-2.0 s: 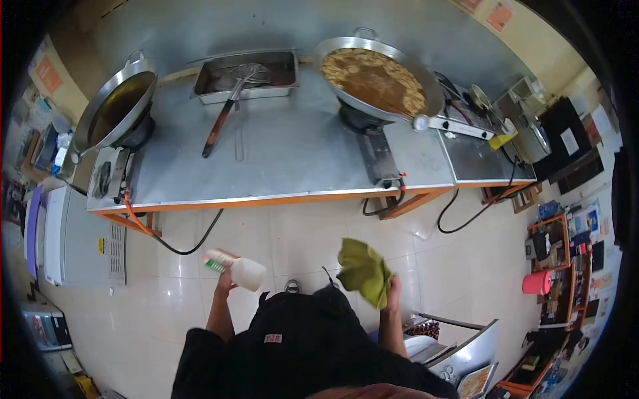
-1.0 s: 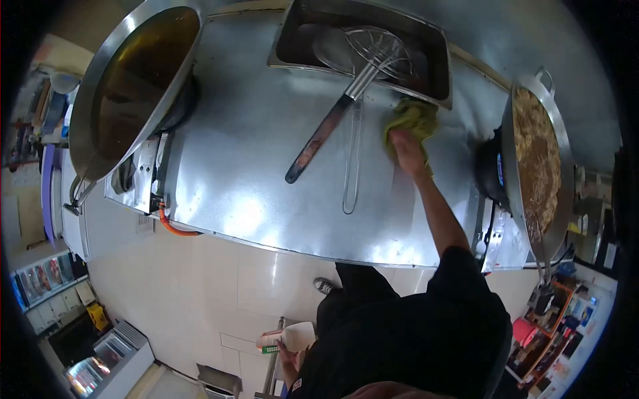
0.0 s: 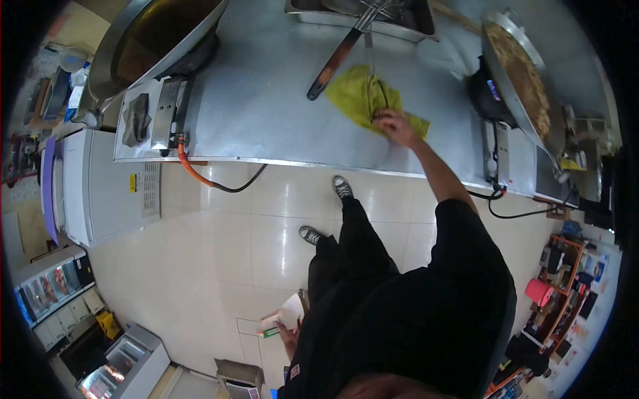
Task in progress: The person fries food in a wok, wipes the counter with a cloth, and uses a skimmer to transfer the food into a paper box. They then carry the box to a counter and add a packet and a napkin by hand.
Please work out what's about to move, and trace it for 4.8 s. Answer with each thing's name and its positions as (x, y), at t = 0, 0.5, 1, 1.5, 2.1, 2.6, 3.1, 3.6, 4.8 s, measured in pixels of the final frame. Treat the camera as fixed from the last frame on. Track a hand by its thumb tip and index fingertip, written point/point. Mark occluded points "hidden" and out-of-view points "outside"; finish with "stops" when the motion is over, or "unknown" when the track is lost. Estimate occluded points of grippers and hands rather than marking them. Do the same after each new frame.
green cloth: (369, 100) (383, 205) (287, 49) (336, 49) (284, 94) (330, 210) (310, 108) (292, 43) (380, 323)
white, orange and green paper box: (282, 318) (264, 294) (243, 284) (240, 272) (234, 275) (209, 240) (218, 252) (226, 287) (239, 272)
left hand: (273, 322)/(281, 315) (253, 296)/(263, 290) (230, 289)/(241, 281) (230, 275)/(243, 269) (221, 276)/(233, 272) (197, 240)/(209, 238) (208, 252)/(221, 249) (215, 287)/(229, 284) (230, 267)/(239, 269)
right hand: (383, 127)/(376, 122) (414, 176)/(408, 169) (322, 49)/(321, 46) (330, 38)/(343, 34) (268, 111)/(265, 107) (353, 191)/(344, 186) (321, 102)/(333, 87) (274, 41)/(281, 24) (398, 316)/(398, 314)

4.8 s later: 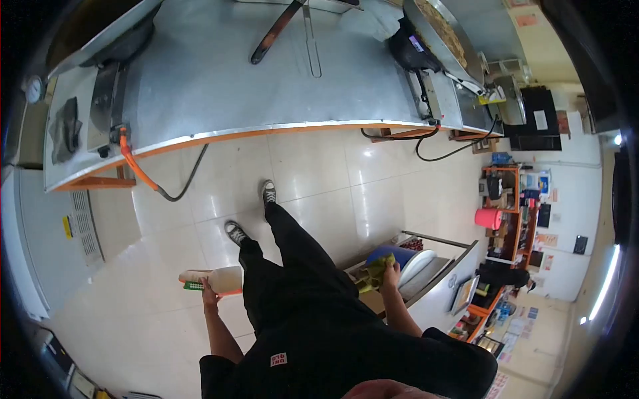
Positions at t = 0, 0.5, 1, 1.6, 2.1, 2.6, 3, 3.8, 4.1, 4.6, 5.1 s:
green cloth: (375, 272) (345, 88) (397, 90) (344, 105) (371, 215) (430, 323) (429, 330) stops
white, orange and green paper box: (212, 280) (230, 292) (250, 288) (241, 290) (223, 280) (333, 189) (369, 194) (376, 196) (366, 195) (275, 218) (217, 293)
shallow metal tray with crumbs: (464, 295) (464, 295) (464, 295) (464, 295) (464, 295) (464, 295) (464, 295) (472, 292) (467, 286) (444, 217) (371, 106)
left hand: (202, 277)/(210, 277) (223, 291)/(227, 290) (245, 287)/(244, 287) (237, 292)/(237, 286) (232, 268)/(227, 270) (339, 185)/(328, 189) (377, 190)/(364, 195) (385, 191)/(367, 193) (373, 188)/(359, 192) (276, 211)/(271, 216) (210, 291)/(216, 290)
right hand: (390, 258)/(389, 257) (358, 88)/(360, 76) (400, 90)/(401, 88) (349, 114)/(350, 106) (402, 221)/(401, 214) (452, 324)/(452, 326) (458, 306)/(454, 305) (465, 299)/(460, 300) (453, 309)/(449, 306) (440, 271)/(435, 264) (378, 162)/(376, 157)

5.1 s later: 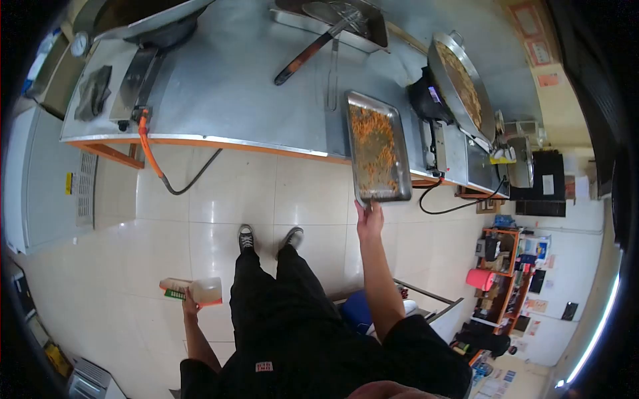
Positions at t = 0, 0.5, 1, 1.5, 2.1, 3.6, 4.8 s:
white, orange and green paper box: (192, 291) (205, 305) (201, 300) (208, 241) (326, 242) (298, 279) (309, 240)
shallow metal tray with crumbs: (377, 148) (357, 89) (354, 85) stops
left hand: (186, 287)/(192, 289) (200, 302)/(208, 302) (193, 297)/(201, 297) (208, 234)/(211, 235) (327, 239)/(323, 234) (379, 317)/(373, 307) (374, 296)/(374, 283)
right hand: (373, 202)/(373, 197) (352, 124)/(347, 125) (346, 148)/(335, 153) (354, 308)/(351, 309) (348, 262)/(333, 262) unknown

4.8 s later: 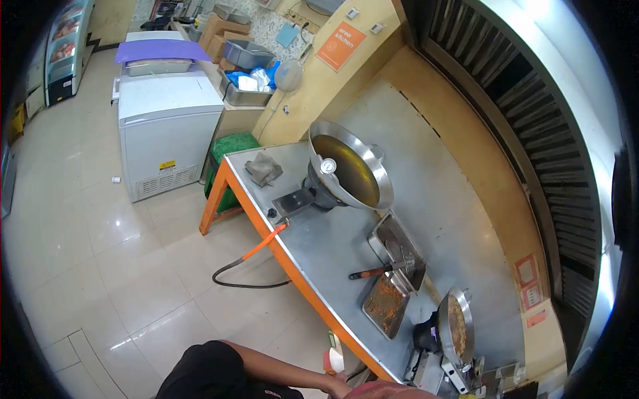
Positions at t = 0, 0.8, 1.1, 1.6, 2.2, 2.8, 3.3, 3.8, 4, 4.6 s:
white, orange and green paper box: (334, 354) (345, 360) (328, 351) (256, 316) (206, 302) (215, 298) (249, 290) (378, 282) (380, 283) (384, 289)
wire spider skimmer with wooden handle: (387, 268) (387, 268) (387, 268) (387, 268) (387, 268) (383, 259) (413, 267) (413, 282) (414, 283) (419, 281)
left hand: outside (332, 380)/(327, 377) (333, 349)/(330, 356) (263, 321)/(257, 320) (213, 300)/(211, 306) (221, 294)/(221, 302) (248, 285)/(251, 291) (373, 273)/(378, 280) (377, 275)/(379, 283) (384, 282)/(385, 289)

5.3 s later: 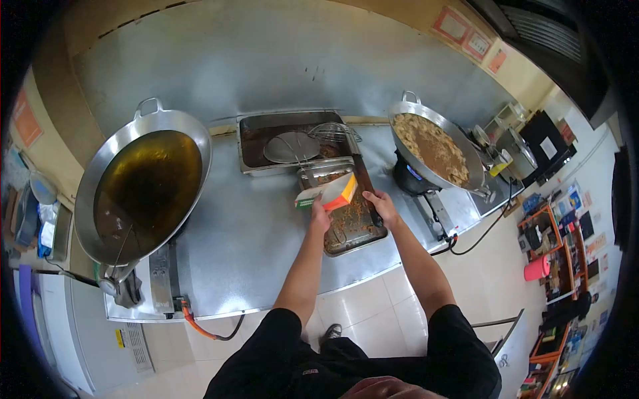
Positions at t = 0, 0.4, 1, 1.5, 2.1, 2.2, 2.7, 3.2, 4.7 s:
white, orange and green paper box: (327, 194) (304, 189) (278, 157) (285, 168) (268, 266) (259, 301) (257, 312) (295, 319) (292, 319)
wire spider skimmer with wooden handle: (357, 161) (356, 162) (343, 177) (310, 188) stops
fine mesh skimmer with wire handle: (301, 165) (293, 160) (280, 137) (285, 149) (315, 137) (321, 119) (414, 98) (456, 140) (452, 159)
left hand: (320, 193)/(324, 196) (300, 183)/(305, 188) (272, 149)/(277, 149) (278, 160)/(287, 163) (263, 269)/(276, 260) (253, 303)/(266, 292) (250, 317)/(259, 304) (288, 324)/(294, 310) (284, 326)/(289, 313)
right hand: (366, 192)/(364, 194) (361, 196)/(359, 198) (336, 218)/(340, 221) (301, 213)/(300, 213) (340, 160)/(343, 155) (352, 156)/(353, 154) (473, 156)/(468, 149) (476, 163)/(476, 162) (480, 190)/(479, 193)

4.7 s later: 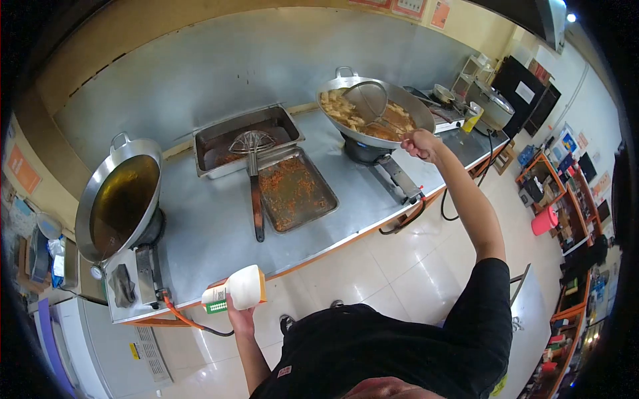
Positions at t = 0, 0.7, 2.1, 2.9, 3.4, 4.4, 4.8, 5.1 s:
white, orange and green paper box: (235, 290) (243, 283) (244, 290) (294, 312) (297, 303) (306, 295) stops
fine mesh skimmer with wire handle: (377, 116) (409, 94) (427, 96) (413, 101) (421, 95) (414, 100) (427, 105) (431, 107)
left hand: (225, 295)/(235, 285) (235, 287)/(243, 278) (237, 294)/(246, 287) (290, 318)/(290, 309) (293, 309)/(293, 300) (302, 301)/(302, 292) stops
right hand: (406, 136)/(405, 140) (447, 132)/(448, 132) (463, 125)/(460, 120) (435, 118)/(429, 118) (443, 114)/(439, 117) (446, 122)/(439, 121) (456, 126)/(451, 128) (463, 128)/(457, 130)

